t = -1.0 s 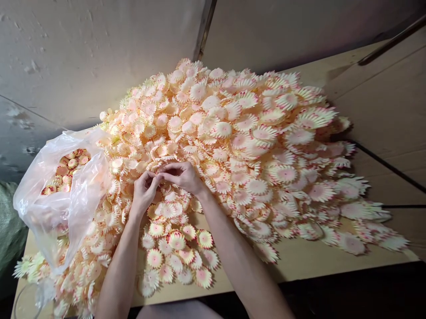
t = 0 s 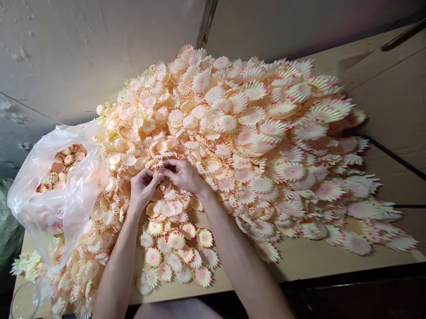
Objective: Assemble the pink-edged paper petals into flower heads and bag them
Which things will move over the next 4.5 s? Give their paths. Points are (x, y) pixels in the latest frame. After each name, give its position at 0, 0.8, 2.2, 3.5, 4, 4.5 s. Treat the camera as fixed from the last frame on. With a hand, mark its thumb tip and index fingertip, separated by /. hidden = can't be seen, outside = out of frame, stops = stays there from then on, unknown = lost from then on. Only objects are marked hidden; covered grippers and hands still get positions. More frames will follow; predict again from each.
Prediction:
right hand: (159, 171)/(157, 172) (158, 171)/(156, 172) (156, 177)/(154, 175) (170, 158)/(174, 171) (158, 178)/(161, 171) (160, 180)/(156, 174)

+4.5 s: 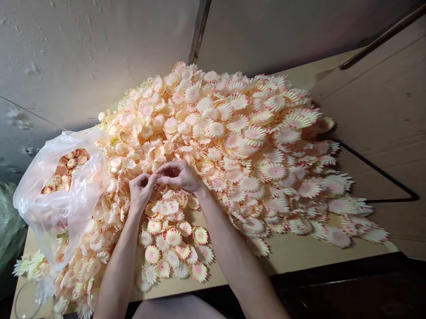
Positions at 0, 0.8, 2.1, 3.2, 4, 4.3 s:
left hand: (157, 174)/(155, 185) (161, 176)/(156, 179) (154, 174)/(152, 176) (160, 176)/(152, 186) stops
right hand: (159, 180)/(156, 175) (159, 172)/(157, 172) (175, 160)/(167, 159) (158, 173)/(161, 171) (163, 167)/(167, 167) (168, 159)/(173, 160)

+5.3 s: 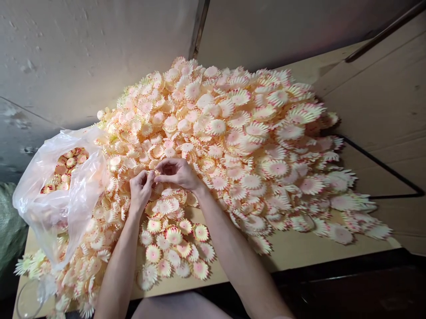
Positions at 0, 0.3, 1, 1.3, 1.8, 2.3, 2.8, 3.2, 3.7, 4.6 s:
left hand: (154, 172)/(151, 184) (153, 171)/(150, 183) (160, 173)/(151, 182) (158, 171)/(150, 184) (158, 175)/(153, 184) (154, 181)/(151, 188) (155, 178)/(153, 187) (154, 180)/(153, 188) (154, 175)/(156, 183) (157, 172)/(156, 172)
right hand: (156, 182)/(156, 170) (155, 178)/(152, 172) (157, 169)/(158, 172) (158, 168)/(158, 171) (157, 166)/(159, 169) (167, 156)/(170, 162) (157, 170)/(161, 173) (173, 151)/(169, 160) (156, 175)/(155, 169) (158, 169)/(165, 177)

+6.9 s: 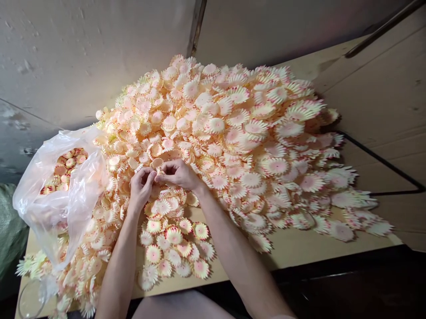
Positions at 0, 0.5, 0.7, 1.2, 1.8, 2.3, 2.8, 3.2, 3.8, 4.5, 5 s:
pink-edged paper petal: hidden (132, 166) (131, 168) (150, 165) (152, 164) (157, 169) hidden hidden hidden hidden hidden
left hand: (156, 171)/(155, 176) (143, 168)/(145, 173) (131, 167)/(138, 172) (155, 172)/(145, 166) (151, 170)/(145, 166) (159, 174)/(159, 172) (153, 171)/(152, 168) (161, 176)/(161, 173) (151, 171)/(151, 173) stops
right hand: (156, 180)/(165, 179) (154, 180)/(166, 181) (157, 175)/(170, 179) (156, 178)/(160, 180) (157, 171)/(166, 177) (157, 169)/(174, 176) (157, 169)/(168, 176) (156, 170)/(171, 179) (155, 179)/(171, 180) (156, 180)/(170, 177) (155, 179)/(168, 181)

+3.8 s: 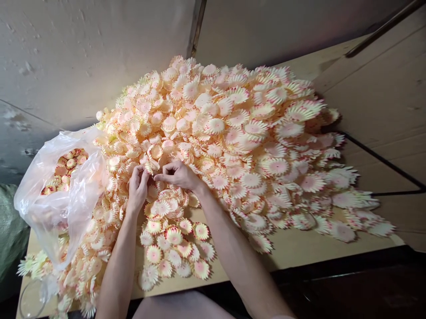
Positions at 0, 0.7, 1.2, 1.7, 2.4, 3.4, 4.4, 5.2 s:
pink-edged paper petal stack: (152, 171) (155, 173) (155, 173) (152, 170) (161, 174) (158, 170) (156, 173) (157, 177)
left hand: (150, 171)/(151, 174) (153, 172)/(152, 175) (150, 171)/(150, 174) (146, 170)/(145, 173) (130, 167)/(133, 171) (151, 170)/(145, 166) (157, 174)/(156, 174) (131, 169)/(135, 170)
right hand: (155, 179)/(170, 181) (156, 181)/(170, 178) (155, 179)/(168, 181) (153, 175)/(161, 177) (158, 175)/(167, 180) (157, 170)/(168, 177) (155, 176)/(171, 179) (154, 178)/(170, 184)

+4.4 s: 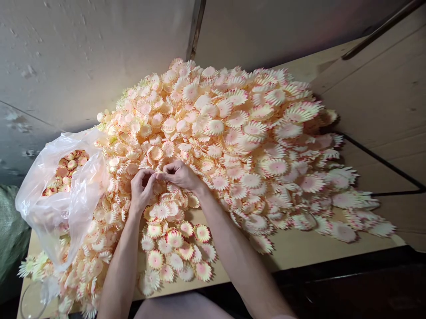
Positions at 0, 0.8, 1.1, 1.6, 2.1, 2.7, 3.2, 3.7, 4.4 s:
pink-edged paper petal: hidden (124, 168) (143, 169) (150, 168) (157, 171) hidden hidden hidden hidden
left hand: (157, 175)/(157, 175) (132, 170)/(136, 171) (141, 170)/(136, 163) (148, 172)/(146, 169) (159, 176)/(159, 175) (160, 177)/(158, 181) (151, 173)/(151, 180) (144, 172)/(145, 177) (145, 172)/(145, 167)
right hand: (156, 177)/(171, 180) (155, 178)/(170, 185) (156, 173)/(158, 176) (159, 168)/(169, 176) (157, 172)/(173, 177) (156, 177)/(164, 181) (158, 178)/(166, 183) (156, 179)/(165, 185) (173, 162)/(167, 152)

